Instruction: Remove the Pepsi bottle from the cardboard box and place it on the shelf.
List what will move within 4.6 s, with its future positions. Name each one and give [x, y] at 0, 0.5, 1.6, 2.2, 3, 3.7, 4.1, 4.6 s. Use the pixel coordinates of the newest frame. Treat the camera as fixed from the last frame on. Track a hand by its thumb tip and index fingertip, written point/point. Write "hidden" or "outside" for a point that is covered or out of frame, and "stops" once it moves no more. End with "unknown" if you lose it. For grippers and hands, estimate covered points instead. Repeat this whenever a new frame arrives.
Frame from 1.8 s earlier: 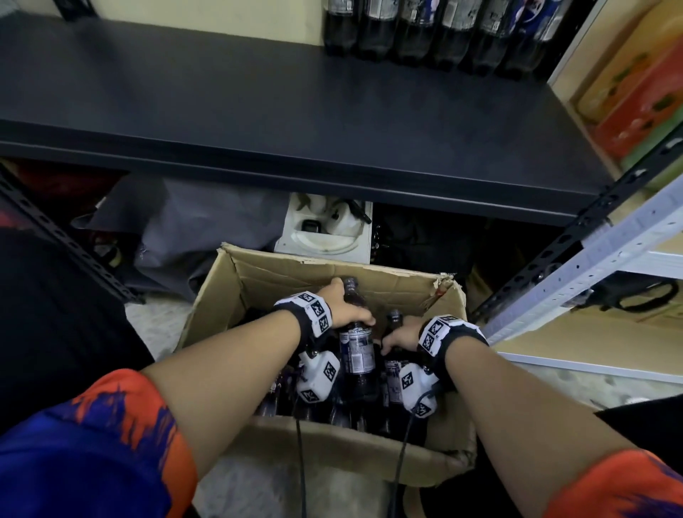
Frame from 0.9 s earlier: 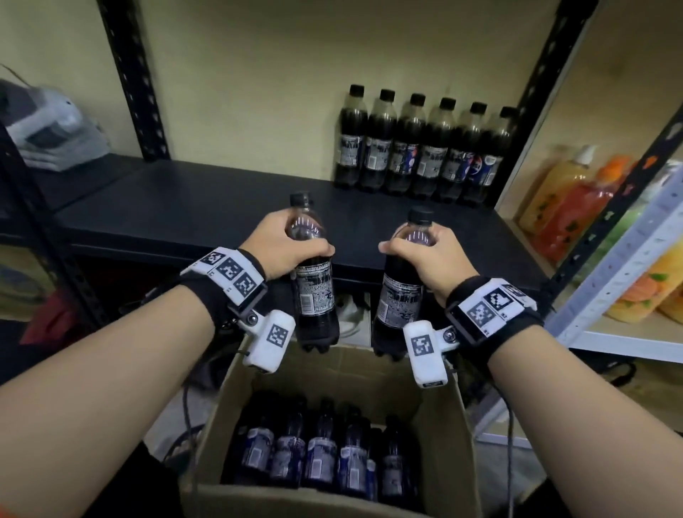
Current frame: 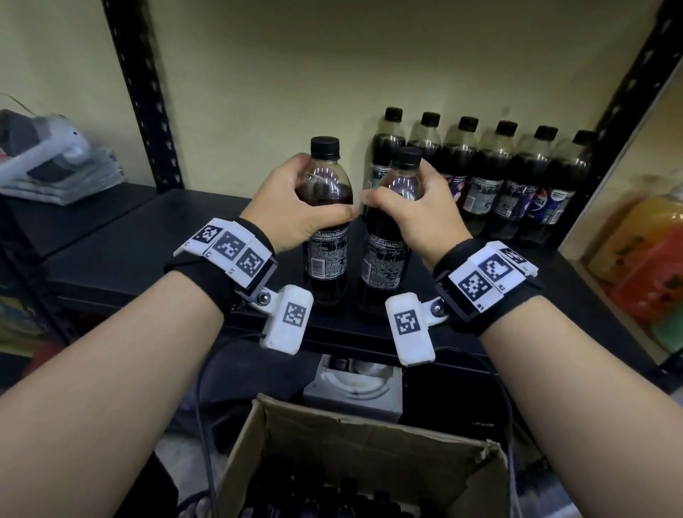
Pepsi bottle: [327, 226] [332, 228] [317, 197] [316, 169] [318, 159] stops
Pepsi bottle: [390, 233] [387, 234] [358, 199] [352, 173] [351, 162] [353, 162] [351, 167] [351, 167]
left hand: [352, 210]/[333, 179] [357, 211]/[332, 172] [328, 192]/[309, 146] [321, 167]/[306, 130] [325, 158]/[308, 120] [322, 162]/[308, 133] [312, 190]/[295, 162] [332, 330]/[307, 286]
right hand: [363, 192]/[383, 184] [372, 207]/[391, 189] [339, 194]/[365, 156] [338, 171]/[358, 141] [336, 163]/[361, 123] [342, 166]/[363, 137] [363, 207]/[385, 175] [400, 331]/[422, 294]

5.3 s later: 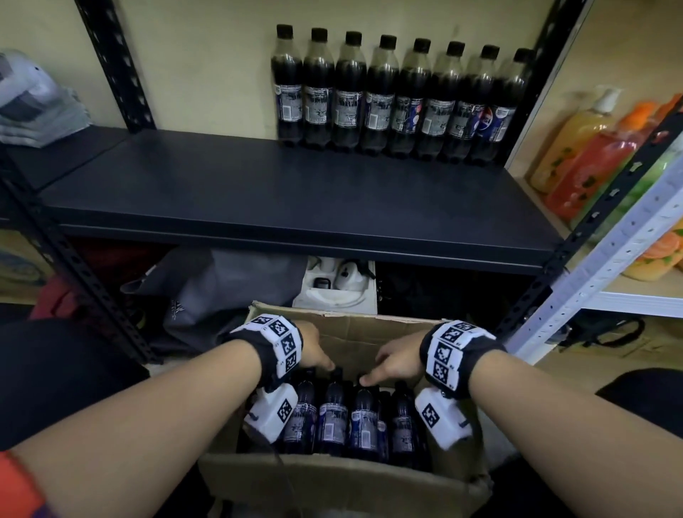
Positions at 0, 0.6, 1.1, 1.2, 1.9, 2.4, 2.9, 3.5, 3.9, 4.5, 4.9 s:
Pepsi bottle: [332, 417] [332, 417] [338, 418] [339, 419] [346, 394] [346, 311] [292, 155] [241, 120] [249, 117] stops
Pepsi bottle: [365, 422] [365, 422] [367, 418] [369, 420] [381, 396] [410, 320] [394, 176] [314, 126] [298, 119] stops
left hand: [336, 367]/[311, 348] [347, 384]/[324, 378] [351, 401]/[331, 379] [352, 400]/[333, 381] [364, 382]/[350, 358] [364, 295]/[352, 273] [324, 126]/[309, 106] [264, 113]/[250, 82] [273, 110]/[260, 83] [271, 118]/[253, 73] [267, 117]/[249, 72]
right hand: [358, 378]/[379, 358] [358, 395]/[380, 382] [342, 407]/[360, 404] [346, 408]/[367, 397] [363, 385]/[369, 369] [389, 302]/[394, 282] [378, 160]/[392, 131] [291, 113]/[308, 77] [279, 108]/[291, 78] [289, 133]/[305, 79] [284, 128]/[304, 75]

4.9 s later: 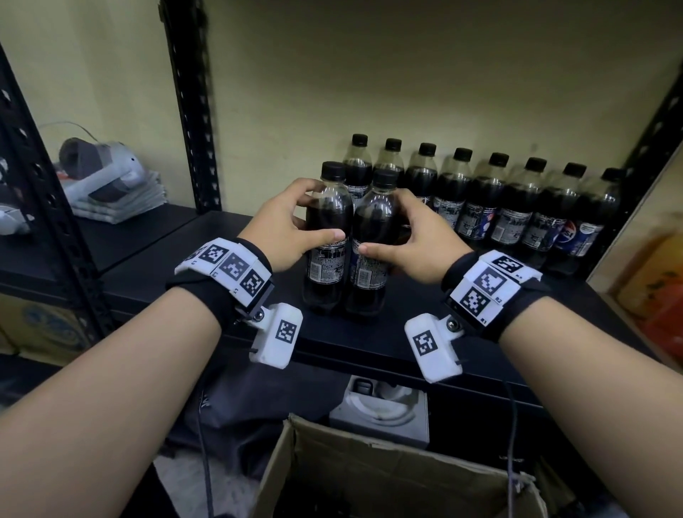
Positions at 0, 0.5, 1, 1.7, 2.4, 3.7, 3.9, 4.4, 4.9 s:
Pepsi bottle: [328, 239] [315, 218] [299, 197] [290, 185] [297, 178] stops
Pepsi bottle: [375, 244] [355, 222] [336, 201] [323, 190] stops
left hand: [342, 233]/[330, 187] [323, 214]/[312, 175] [305, 190]/[292, 154] [297, 183]/[282, 149] [303, 176]/[287, 145] [324, 213]/[308, 192] [351, 262]/[328, 241] [380, 472]/[350, 456] [345, 511]/[321, 488]
right hand: [359, 246]/[383, 192] [341, 223]/[362, 177] [319, 201]/[340, 166] [311, 195]/[326, 163] [318, 185]/[331, 129] [354, 223]/[379, 192] [382, 271]/[409, 235] [442, 509]/[446, 457] outside/[392, 497]

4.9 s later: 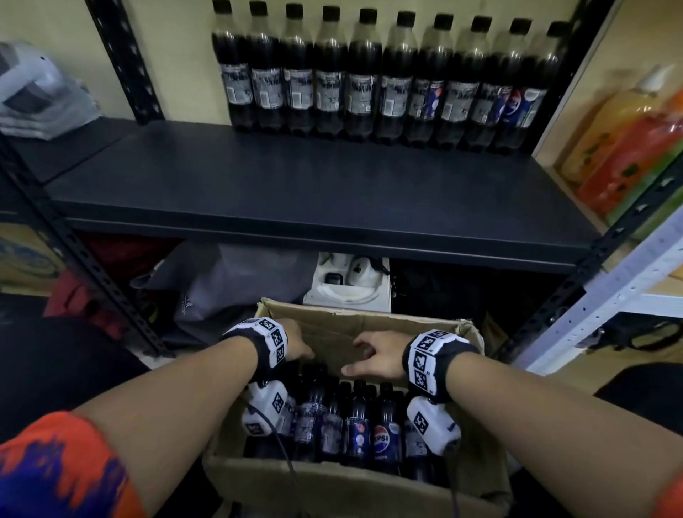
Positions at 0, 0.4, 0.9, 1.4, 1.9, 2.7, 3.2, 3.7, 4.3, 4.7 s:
Pepsi bottle: hidden hidden hidden [291, 398] [298, 355] [264, 161] [263, 101] [277, 104] [266, 103] [224, 90]
Pepsi bottle: [309, 417] [309, 417] [310, 416] [319, 403] [355, 361] [384, 153] [346, 105] [334, 101] [308, 95] [258, 85]
left hand: [316, 357]/[296, 347] [308, 364]/[287, 360] [296, 391]/[286, 386] [314, 385]/[298, 383] [320, 323]/[311, 324] [295, 100]/[283, 120] [290, 61]/[283, 77] [304, 55]/[289, 61] [291, 86]/[268, 44] [250, 71]/[227, 38]
right hand: [340, 370]/[354, 343] [313, 394]/[337, 381] [294, 407]/[313, 395] [309, 394]/[318, 377] [340, 345]/[347, 329] [357, 116]/[372, 110] [324, 71]/[341, 82] [327, 67]/[342, 57] [298, 89]/[329, 48] [255, 76]/[282, 46]

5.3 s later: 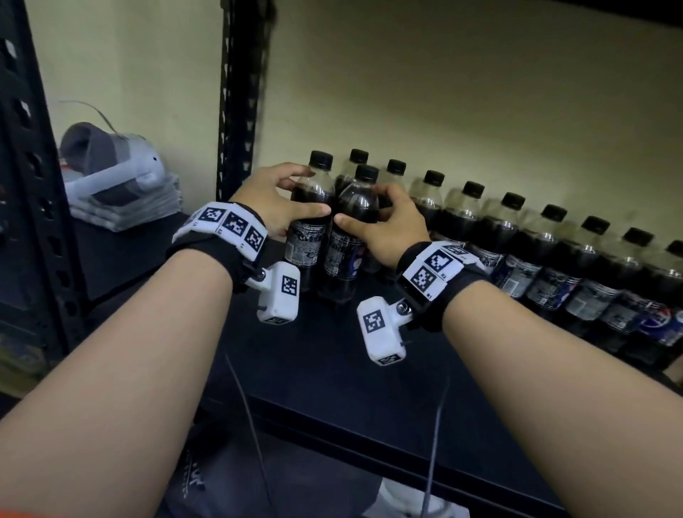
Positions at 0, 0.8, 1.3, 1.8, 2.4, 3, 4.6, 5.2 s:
Pepsi bottle: [308, 222] [267, 194] [270, 192] [286, 183] [283, 185] [277, 189] stops
Pepsi bottle: [349, 235] [308, 205] [305, 201] [311, 197] [313, 198] hidden hidden hidden
left hand: [330, 206]/[314, 170] [278, 181]/[264, 151] [281, 182]/[267, 147] [292, 174]/[272, 158] [291, 174]/[270, 174] [368, 211]/[337, 179] outside outside
right hand: [337, 217]/[365, 196] [296, 192]/[324, 167] [294, 193]/[313, 145] [301, 183]/[328, 142] [314, 175]/[336, 141] [419, 219]/[445, 182] outside unknown

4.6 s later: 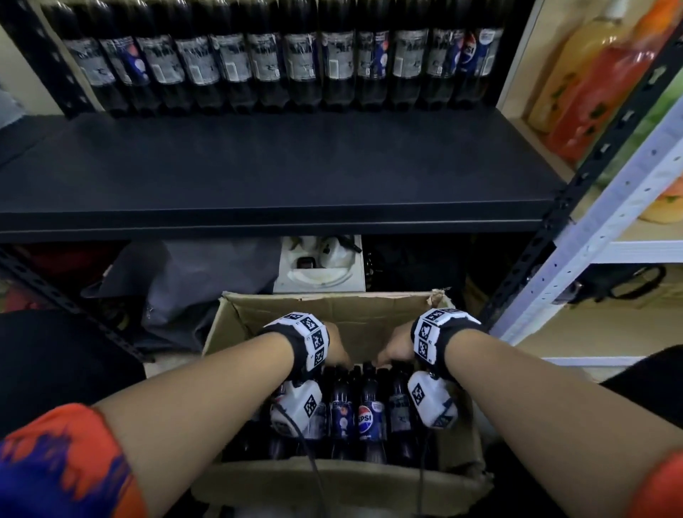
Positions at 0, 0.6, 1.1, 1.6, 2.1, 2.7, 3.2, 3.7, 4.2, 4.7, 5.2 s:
Pepsi bottle: [370, 417] [370, 417] [376, 412] [371, 410] [363, 397] [325, 339] [255, 180] [265, 40] [297, 51] [294, 47] [329, 57]
Pepsi bottle: [401, 411] [401, 411] [399, 407] [401, 408] [395, 386] [403, 343] [401, 181] [381, 78] [363, 63] [363, 71] [394, 73]
left hand: [355, 368]/[330, 363] [380, 393]/[373, 375] [387, 392]/[367, 379] [378, 391]/[367, 375] [378, 375]/[373, 365] [355, 312]/[342, 305] [297, 149]/[297, 134] [308, 33]/[305, 22] [339, 31]/[324, 11] [323, 63]/[296, 3] [357, 74]/[325, 10]

